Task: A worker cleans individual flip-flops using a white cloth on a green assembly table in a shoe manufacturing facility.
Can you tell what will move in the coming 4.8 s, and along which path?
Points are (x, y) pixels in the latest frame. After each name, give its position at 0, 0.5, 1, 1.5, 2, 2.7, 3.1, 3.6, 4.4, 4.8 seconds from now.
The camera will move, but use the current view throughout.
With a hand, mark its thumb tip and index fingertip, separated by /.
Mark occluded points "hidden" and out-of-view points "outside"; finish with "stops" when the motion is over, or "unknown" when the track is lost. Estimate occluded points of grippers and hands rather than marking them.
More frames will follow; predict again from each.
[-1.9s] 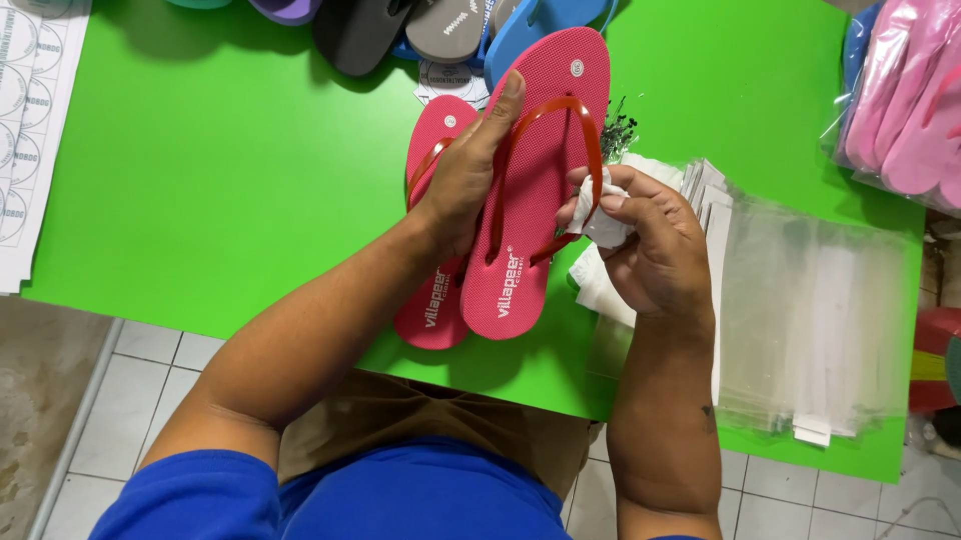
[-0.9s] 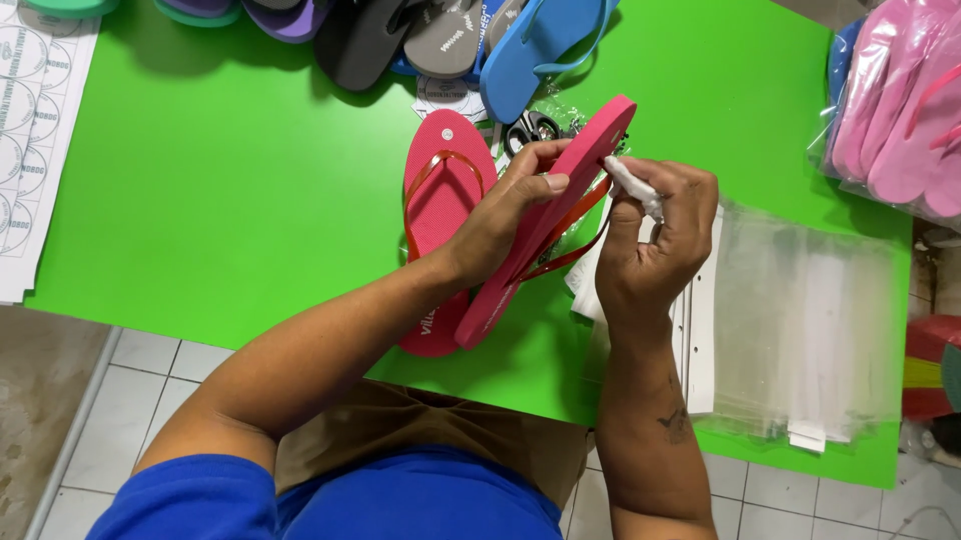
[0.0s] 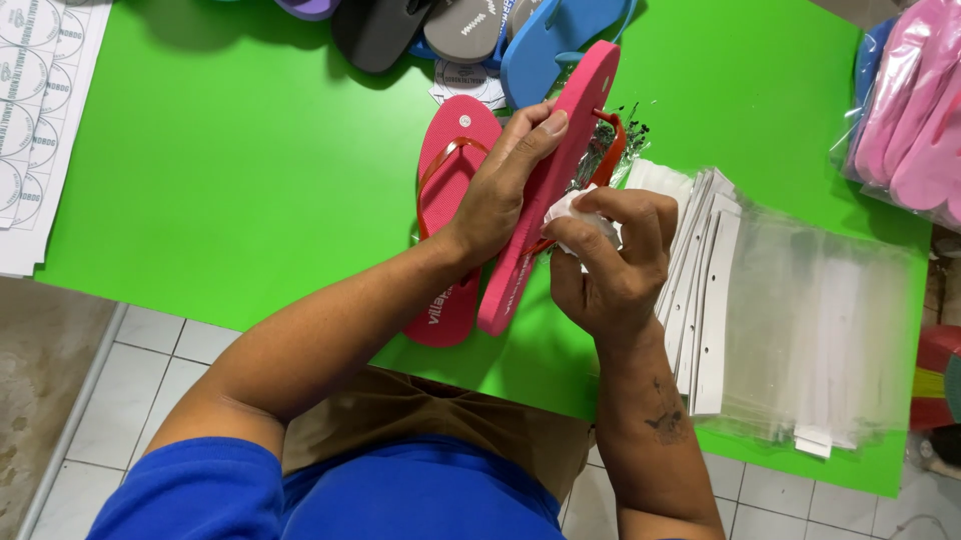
pink flip-flop with red strap: (550, 186) (571, 191) (571, 197) (552, 175) (544, 175) (554, 168) (566, 202) (568, 199) (564, 207) (566, 213)
crumpled white cloth: (580, 219) (640, 180) (611, 194) (569, 214) (553, 220) (558, 243) (663, 175) (692, 168) (680, 163) (717, 156)
left hand: (556, 118)/(577, 105) (576, 155)/(590, 108) (579, 154)/(595, 115) (549, 114)/(576, 110) (514, 112)/(532, 86) (520, 82)/(564, 95) (594, 151)/(606, 158) (573, 122)/(591, 148) (593, 141)/(614, 156) (609, 186)/(602, 167)
right hand: (581, 227)/(548, 234) (634, 182)/(629, 179) (620, 205)/(611, 179) (568, 219)/(564, 216) (551, 229)/(549, 205) (557, 251)/(551, 235) (671, 192)/(657, 167) (693, 179)/(704, 160) (664, 153)/(678, 154) (718, 151)/(731, 153)

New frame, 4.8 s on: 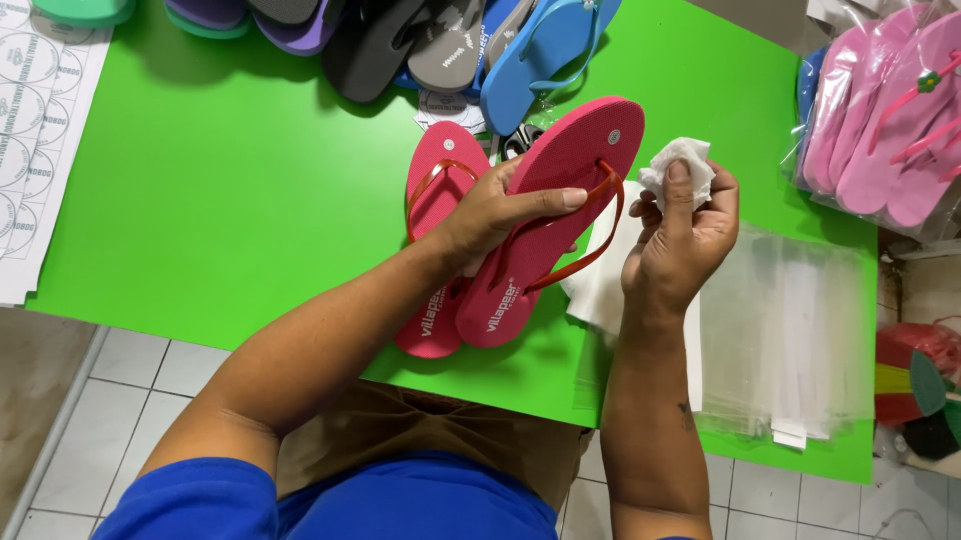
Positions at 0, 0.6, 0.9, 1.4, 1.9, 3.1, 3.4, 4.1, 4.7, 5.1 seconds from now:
pink flip-flop with red strap: (547, 225) (544, 235) (545, 225) (547, 223) (543, 224) (550, 214) (548, 213) (544, 204) (543, 218) (541, 219)
crumpled white cloth: (677, 171) (605, 160) (624, 138) (689, 115) (610, 141) (688, 112) (646, 131) (644, 136) (621, 147) (580, 162)
left hand: (583, 199)/(577, 183) (585, 228)/(584, 187) (581, 211)/(583, 178) (577, 206)/(579, 174) (580, 211)/(581, 174) (576, 206)/(577, 169) (573, 183)/(585, 157) (551, 142)/(580, 141) (574, 211)/(575, 179) (572, 219)/(573, 177)
right hand: (678, 167)/(690, 168) (570, 169)/(596, 146) (588, 140)/(617, 133) (652, 100)/(690, 112) (574, 142)/(606, 132) (656, 92)/(692, 112) (607, 130)/(640, 132) (608, 130)/(642, 136) (586, 153)/(617, 133) (555, 170)/(579, 158)

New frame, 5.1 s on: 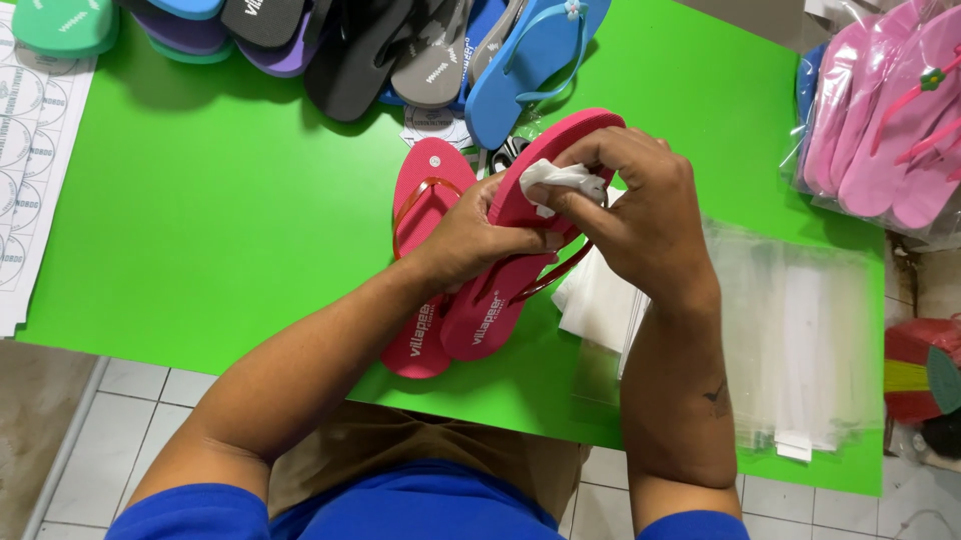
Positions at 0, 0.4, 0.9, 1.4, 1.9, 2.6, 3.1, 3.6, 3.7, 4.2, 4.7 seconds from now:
pink flip-flop with red strap: (526, 237) (525, 234) (525, 220) (528, 212) (520, 204) (525, 203) (519, 204) (524, 201) (525, 202) (517, 182) (506, 180)
crumpled white cloth: (560, 181) (603, 151) (640, 147) (630, 138) (572, 162) (603, 143) (556, 169) (659, 116) (669, 116) (564, 151) (559, 142)
left hand: (556, 238)/(557, 194) (558, 235)/(557, 188) (512, 149)/(550, 176) (480, 133)/(569, 152) (475, 112)/(560, 148) (478, 104)/(559, 158) (479, 115)/(556, 146) (496, 162)/(526, 182) (504, 167)/(529, 188) (485, 159)/(532, 159) (472, 137)/(519, 142)
right hand: (534, 191)/(559, 178) (571, 150)/(601, 150) (607, 142)/(629, 142) (596, 131)/(626, 134) (550, 160)/(564, 144) (573, 142)/(598, 138) (544, 164)/(557, 158) (632, 100)/(661, 109) (649, 95)/(675, 108) (558, 144)/(564, 147) (554, 161)/(554, 143)

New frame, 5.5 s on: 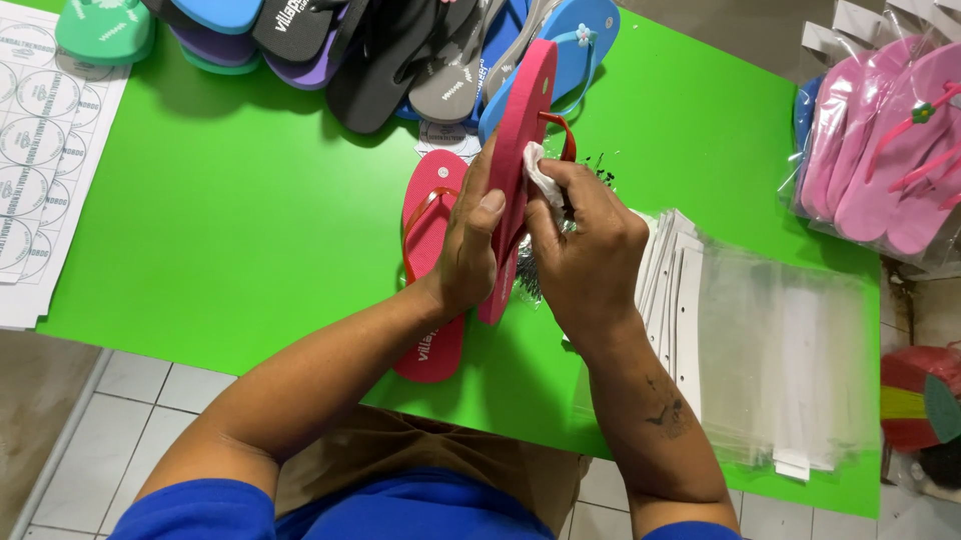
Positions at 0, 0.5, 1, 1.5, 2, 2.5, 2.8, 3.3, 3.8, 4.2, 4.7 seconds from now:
pink flip-flop with red strap: (515, 180) (507, 169) (511, 170) (512, 172) (512, 176) (523, 185) (534, 193) (528, 175) (531, 176) (559, 180) (552, 176)
crumpled white cloth: (542, 175) (519, 199) (564, 174) (534, 196) (558, 187) (565, 183) (558, 195) (637, 145) (604, 198) (589, 230) (562, 243)
left hand: (496, 190)/(510, 114) (476, 185)/(486, 126) (476, 169)/(520, 188) (478, 184)/(530, 190) (476, 161)/(536, 167) (482, 157)/(546, 159) (489, 167)/(538, 173) (482, 147)/(554, 151) (479, 169)/(540, 165) (518, 221)/(549, 170) (515, 202)/(548, 152)
right hand: (542, 185)/(539, 170) (517, 207)/(514, 195) (559, 183)/(559, 172) (524, 204)/(517, 190) (553, 194)/(546, 189) (562, 190)/(557, 180) (536, 203)/(556, 194) (618, 131)/(642, 139) (579, 190)/(594, 188) (569, 215)/(587, 207) (551, 236)/(558, 226)

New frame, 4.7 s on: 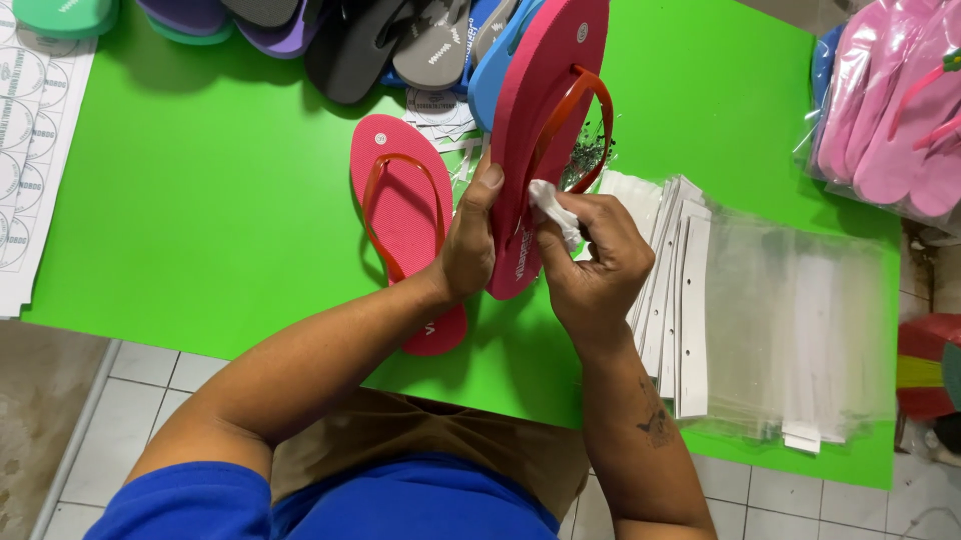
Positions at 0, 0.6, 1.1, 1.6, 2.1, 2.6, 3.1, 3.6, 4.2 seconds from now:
pink flip-flop with red strap: (542, 138) (542, 137) (516, 119) (528, 112) (498, 101) (489, 95) (462, 90) (493, 103) (466, 87)
crumpled white cloth: (554, 212) (548, 215) (575, 207) (534, 218) (504, 233) (502, 236) (516, 240) (551, 202) (510, 231)
left hand: (502, 169)/(537, 112) (514, 159)/(559, 132) (477, 130)/(526, 120) (489, 138)/(539, 121) (449, 114)/(537, 135) (452, 127)/(499, 121) (431, 104)/(504, 122) (473, 116)/(497, 150) (443, 103)/(479, 90)
right hand: (542, 204)/(548, 193) (537, 207)/(542, 195) (567, 203)/(570, 201) (524, 207)/(528, 193) (501, 228)/(498, 209) (501, 234)/(500, 212) (510, 244)/(505, 219) (541, 200)/(547, 179) (511, 237)/(505, 209)

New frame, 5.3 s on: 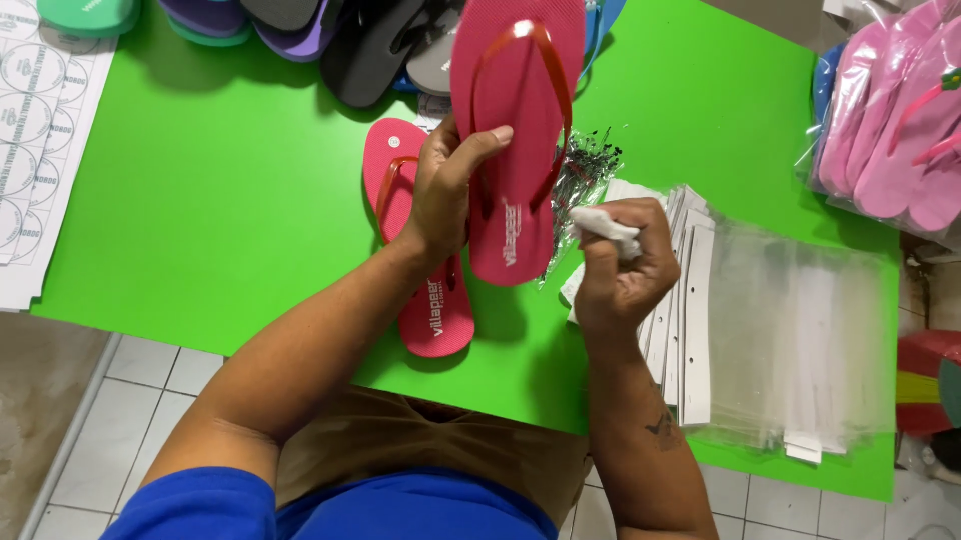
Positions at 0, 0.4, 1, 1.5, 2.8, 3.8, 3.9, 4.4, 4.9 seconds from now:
pink flip-flop with red strap: (517, 123) (548, 241) (539, 246) (537, 234) (487, 138) (474, 127) (493, 146) (542, 223) (535, 192)
crumpled white cloth: (605, 229) (715, 179) (692, 183) (676, 181) (557, 235) (566, 258) (572, 253) (643, 221) (617, 212)
left hand: (512, 123)/(508, 112) (568, 216)/(576, 159) (560, 219)/(577, 157) (555, 204)/(565, 143) (469, 94)/(445, 49) (450, 87)/(429, 57) (481, 98)/(467, 64) (556, 187)/(565, 142) (541, 157)/(539, 109)
right hand: (593, 223)/(589, 218) (702, 179)/(710, 179) (683, 190)/(682, 177) (666, 180)/(666, 173) (561, 245)/(549, 215) (556, 258)/(557, 250) (562, 251)/(565, 247) (638, 226)/(642, 219) (602, 204)/(613, 204)

